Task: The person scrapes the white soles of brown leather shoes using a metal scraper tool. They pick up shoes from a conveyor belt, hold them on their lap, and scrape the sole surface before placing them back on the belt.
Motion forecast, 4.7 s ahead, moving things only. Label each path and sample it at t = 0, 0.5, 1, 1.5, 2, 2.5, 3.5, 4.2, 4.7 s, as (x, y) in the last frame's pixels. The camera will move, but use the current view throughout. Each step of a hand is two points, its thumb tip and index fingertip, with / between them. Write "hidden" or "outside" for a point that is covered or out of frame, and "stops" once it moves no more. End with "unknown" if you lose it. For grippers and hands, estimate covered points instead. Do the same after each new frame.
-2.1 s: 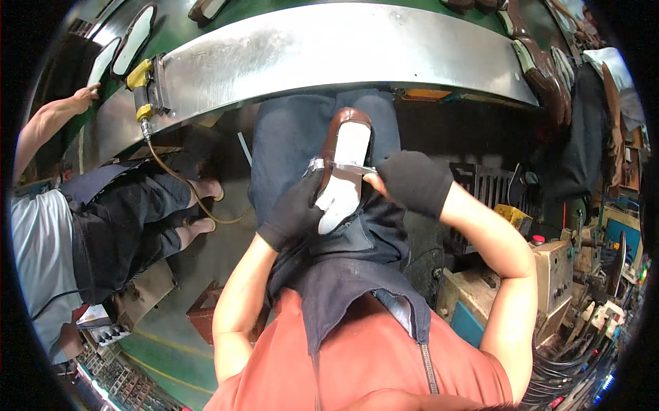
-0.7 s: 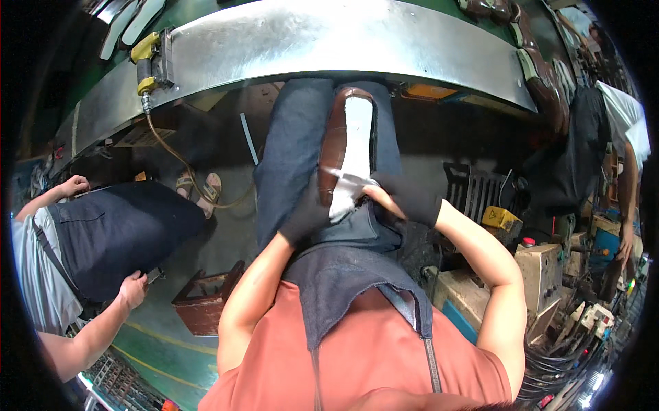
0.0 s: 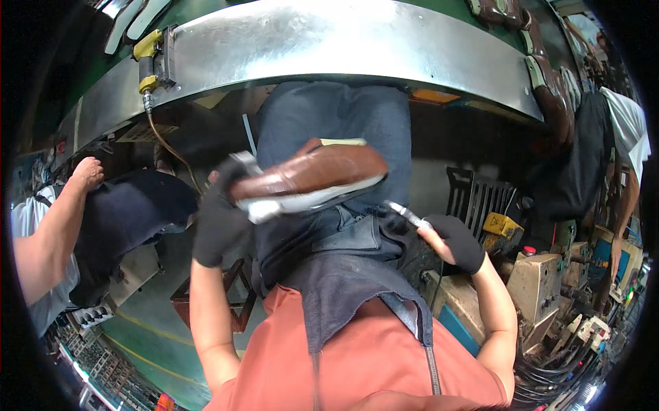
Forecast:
metal pincer-like scraper tool: (409, 216) (353, 180) (344, 190) (350, 153) (319, 198) (351, 140) (370, 134) (381, 146) (376, 151)
brown leather shoe with white sole: (309, 179) (359, 142) (329, 127) (344, 141) (345, 131) (345, 142) outside stops
brown leather shoe with white sole: hidden hidden hidden hidden outside outside outside (309, 55) (331, 204)
left hand: (296, 188)/(268, 147) (337, 189)/(326, 154) (319, 151)/(305, 129) (308, 132)/(331, 130) (348, 163)/(334, 125) (336, 139)/(339, 130) outside (264, 48)/(263, 33) (351, 234)/(340, 165)
right hand: (415, 228)/(418, 231) (371, 191)/(384, 190) (366, 202)/(379, 195) (368, 167)/(379, 170) (352, 204)/(366, 186) (376, 164)/(385, 170) (380, 119)/(367, 139) (387, 141)/(368, 158) (365, 197)/(362, 176)

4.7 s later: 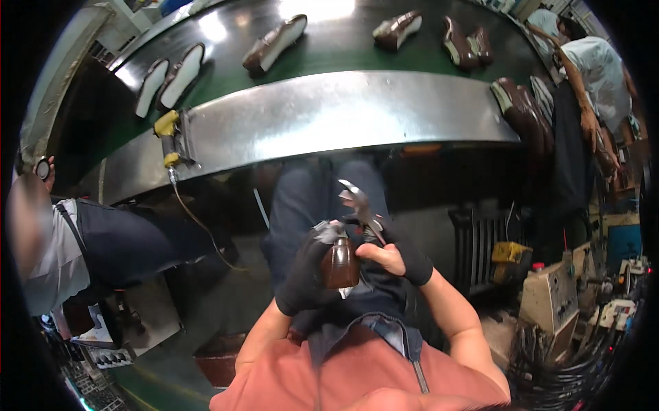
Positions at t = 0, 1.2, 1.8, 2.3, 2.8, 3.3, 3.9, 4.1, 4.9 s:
metal pincer-like scraper tool: (362, 211) (347, 202) (358, 195) (344, 199) (350, 206) (327, 195) (352, 243) (351, 244) (358, 220)
brown leather shoe with white sole: (339, 261) (341, 247) (334, 215) (332, 213) (336, 211) (336, 212) (342, 207) stops
left hand: (350, 279)/(333, 225) (333, 234)/(333, 215) (337, 228)/(312, 209) (327, 209)/(320, 196) (318, 197)/(313, 187) (335, 209)/(313, 184) (345, 249)/(327, 230) (326, 228)/(333, 224) (339, 235)/(336, 226)
right hand: (358, 248)/(355, 232) (345, 223)/(346, 222) (367, 209)/(370, 216) (353, 208)/(364, 207) (353, 202)/(364, 215) (354, 209)/(363, 207) (364, 251)/(375, 251) (361, 250)/(371, 259) (372, 235)/(382, 240)

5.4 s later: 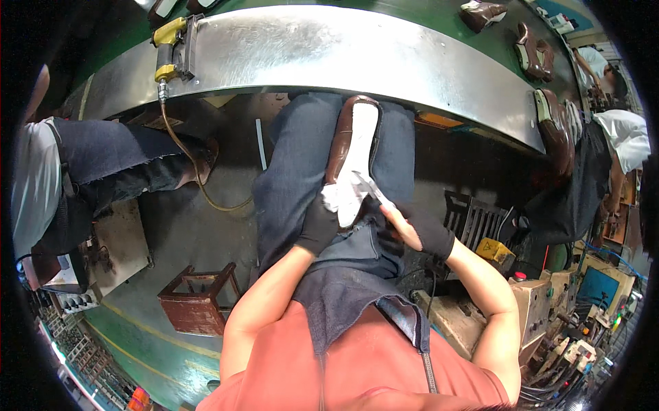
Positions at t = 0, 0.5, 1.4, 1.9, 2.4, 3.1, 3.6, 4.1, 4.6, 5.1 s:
metal pincer-like scraper tool: (373, 191) (340, 205) (417, 202) (368, 210) (373, 197) (384, 189) (329, 240) (361, 195) (383, 209) (384, 182)
brown leather shoe with white sole: (352, 160) (353, 163) (330, 180) (375, 177) (356, 156) (367, 174) (354, 166) (360, 172) (360, 155) (463, 0)
left hand: (338, 199)/(343, 190) (353, 219)/(344, 192) (346, 167)/(319, 121) (358, 213)/(340, 172) (350, 184)/(325, 150) (352, 154)/(361, 149) (343, 161)/(346, 143) (364, 164)/(361, 146) (375, 156)/(361, 122) (403, 5)/outside
right hand: (383, 212)/(385, 222) (361, 218)/(374, 218) (423, 232)/(417, 243) (381, 217)/(394, 218) (387, 210)/(400, 211) (396, 208)/(406, 212) (369, 241)/(384, 230) (393, 221)/(394, 214) (383, 216)/(367, 229) (396, 139)/(386, 145)

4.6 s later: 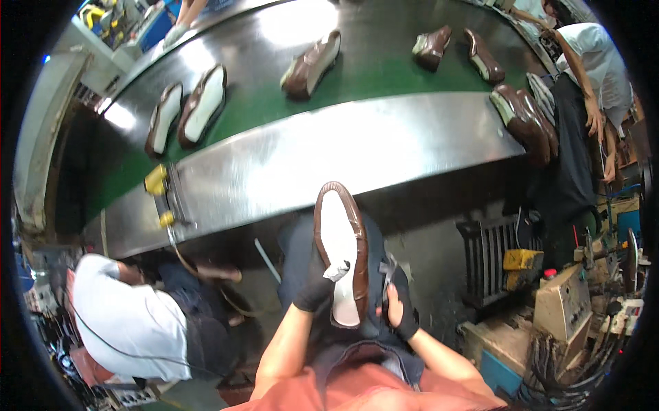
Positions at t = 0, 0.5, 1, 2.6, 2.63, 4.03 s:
metal pincer-like scraper tool: (387, 279) (379, 257) (371, 233) (379, 354) (379, 351) (361, 267)
brown leather shoe with white sole: (341, 253) (384, 46) (384, 46) (384, 46) (384, 46) hidden
brown leather shoe with white sole: (311, 65) (322, 47) (312, 90) (334, 329) (334, 328) (348, 271)
left hand: (348, 255)/(333, 223) (332, 88)/(320, 63) (284, 122)/(287, 117) (321, 336)/(333, 300) (322, 335)/(332, 298) (340, 265)/(331, 248)
right hand: (387, 286)/(379, 300) (373, 219)/(369, 225) (375, 241)/(370, 251) (380, 353)/(383, 340) (378, 352)/(382, 338) (376, 272)/(393, 277)

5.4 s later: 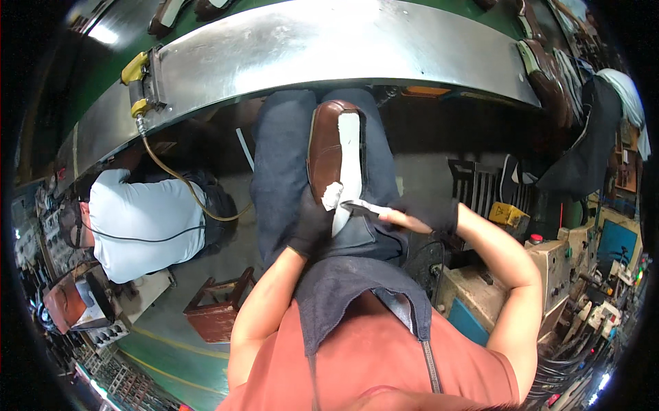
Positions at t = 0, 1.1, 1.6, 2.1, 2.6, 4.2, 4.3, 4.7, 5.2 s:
metal pincer-like scraper tool: (371, 209) (377, 213) (381, 183) (352, 185) (327, 241) (379, 176) (377, 177) (350, 153) (391, 184)
brown leather shoe with white sole: (337, 164) (339, 167) (346, 155) (333, 146) (330, 150) (338, 151) (340, 151) (334, 154) (325, 163)
left hand: (335, 187)/(333, 179) (327, 233)/(305, 181) (352, 192)/(325, 154) (312, 170)/(307, 149) (308, 169)/(310, 151) (316, 144)/(323, 144) (320, 144)/(325, 141) (340, 170)/(325, 139) (326, 169)/(325, 153)
right hand: (380, 216)/(392, 218) (391, 225)/(400, 223) (386, 195)/(380, 206) (371, 194)/(384, 195) (348, 227)/(353, 215) (389, 195)/(399, 201) (387, 194)/(395, 200) (352, 170)/(367, 171) (396, 188)/(373, 212)

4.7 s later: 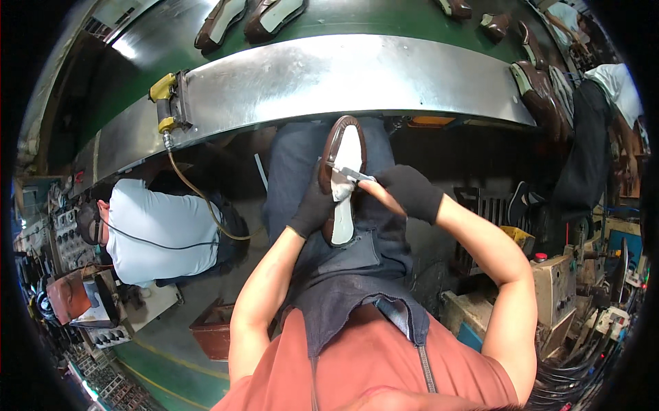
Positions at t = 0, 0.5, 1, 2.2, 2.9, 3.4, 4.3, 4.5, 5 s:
metal pincer-like scraper tool: (355, 176) (394, 207) (365, 166) (383, 157) (349, 185) (379, 236) (367, 168) (369, 173) (347, 175)
brown leather shoe with white sole: (343, 179) (334, 187) outside hidden hidden hidden hidden hidden hidden
brown leather shoe with white sole: (275, 17) (275, 17) (275, 17) (312, 209) (344, 241) (344, 235) (333, 192) stops
left hand: (348, 194)/(335, 166) (335, 191)/(334, 178) (333, 31)/(331, 14) (312, 231)/(311, 182) (328, 227)/(345, 213) (350, 258)/(332, 222) (342, 196)/(320, 169) (346, 207)/(319, 183) (321, 183)/(320, 174)
right hand: (357, 189)/(371, 192) (399, 210)/(379, 233) (369, 160)/(358, 190) (382, 188)/(369, 196) (347, 247)/(339, 206) (351, 273)/(363, 229) (366, 188)/(362, 198) (378, 184)/(383, 196) (361, 188)/(374, 185)

